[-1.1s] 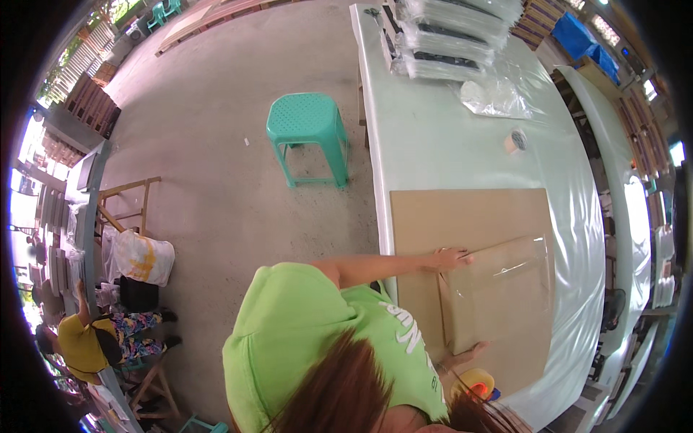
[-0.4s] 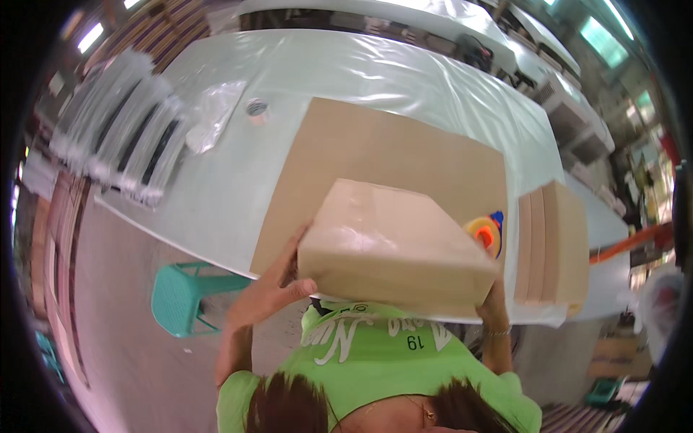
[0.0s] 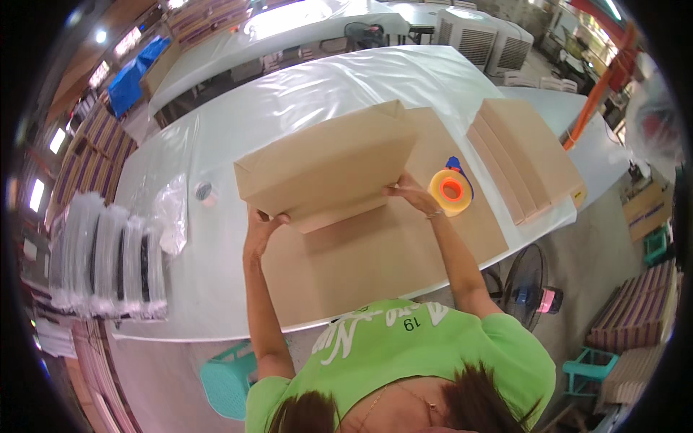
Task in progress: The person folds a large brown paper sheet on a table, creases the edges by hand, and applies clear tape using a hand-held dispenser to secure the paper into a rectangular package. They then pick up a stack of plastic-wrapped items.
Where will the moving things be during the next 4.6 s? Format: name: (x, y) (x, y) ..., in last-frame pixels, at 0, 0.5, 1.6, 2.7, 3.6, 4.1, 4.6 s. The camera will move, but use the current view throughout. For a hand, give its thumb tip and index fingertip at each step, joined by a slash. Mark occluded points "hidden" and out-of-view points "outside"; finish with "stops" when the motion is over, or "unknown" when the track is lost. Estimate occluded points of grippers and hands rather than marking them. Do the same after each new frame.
brown paper-wrapped package: (328, 165) (397, 195) (550, 141) (545, 142) (533, 136) stops
left hand: (289, 213)/(274, 188) (333, 250)/(328, 229) (534, 143)/(503, 137) (520, 135)/(502, 131) (317, 375)/(317, 368) (294, 372)/(294, 365) (245, 388)/(244, 382)
right hand: (383, 189)/(382, 164) (423, 239)/(434, 207) (558, 130)/(560, 133) (551, 124)/(555, 122) (512, 165)/(507, 151) (380, 212)/(375, 195) (154, 249)/(151, 243)

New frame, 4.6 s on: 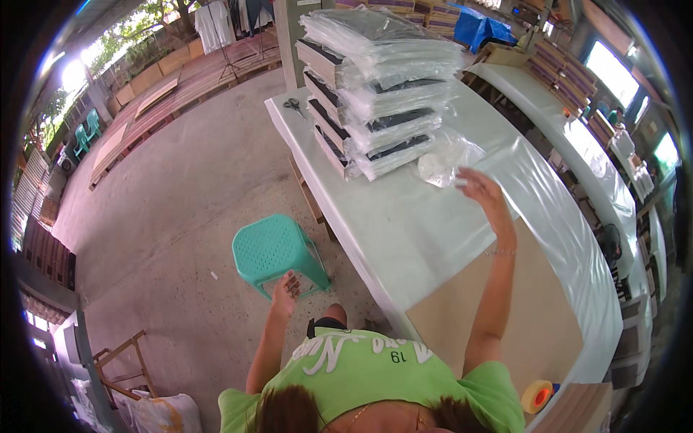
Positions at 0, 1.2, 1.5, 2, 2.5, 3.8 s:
bundle of plastic-wrapped black panels: (377, 45) (374, 48) (371, 50) (358, 69) (372, 74) (380, 141)
left hand: (286, 276)/(291, 272) (297, 162)/(307, 163) (280, 121)/(292, 120) (266, 49)/(290, 53) (300, 41)/(309, 35) (357, 70)/(356, 85)
right hand: (468, 182)/(461, 169) (454, 42)/(450, 49) (451, 45)/(446, 52) (456, 73)/(428, 79) (424, 39)/(435, 48) (450, 123)/(432, 129)

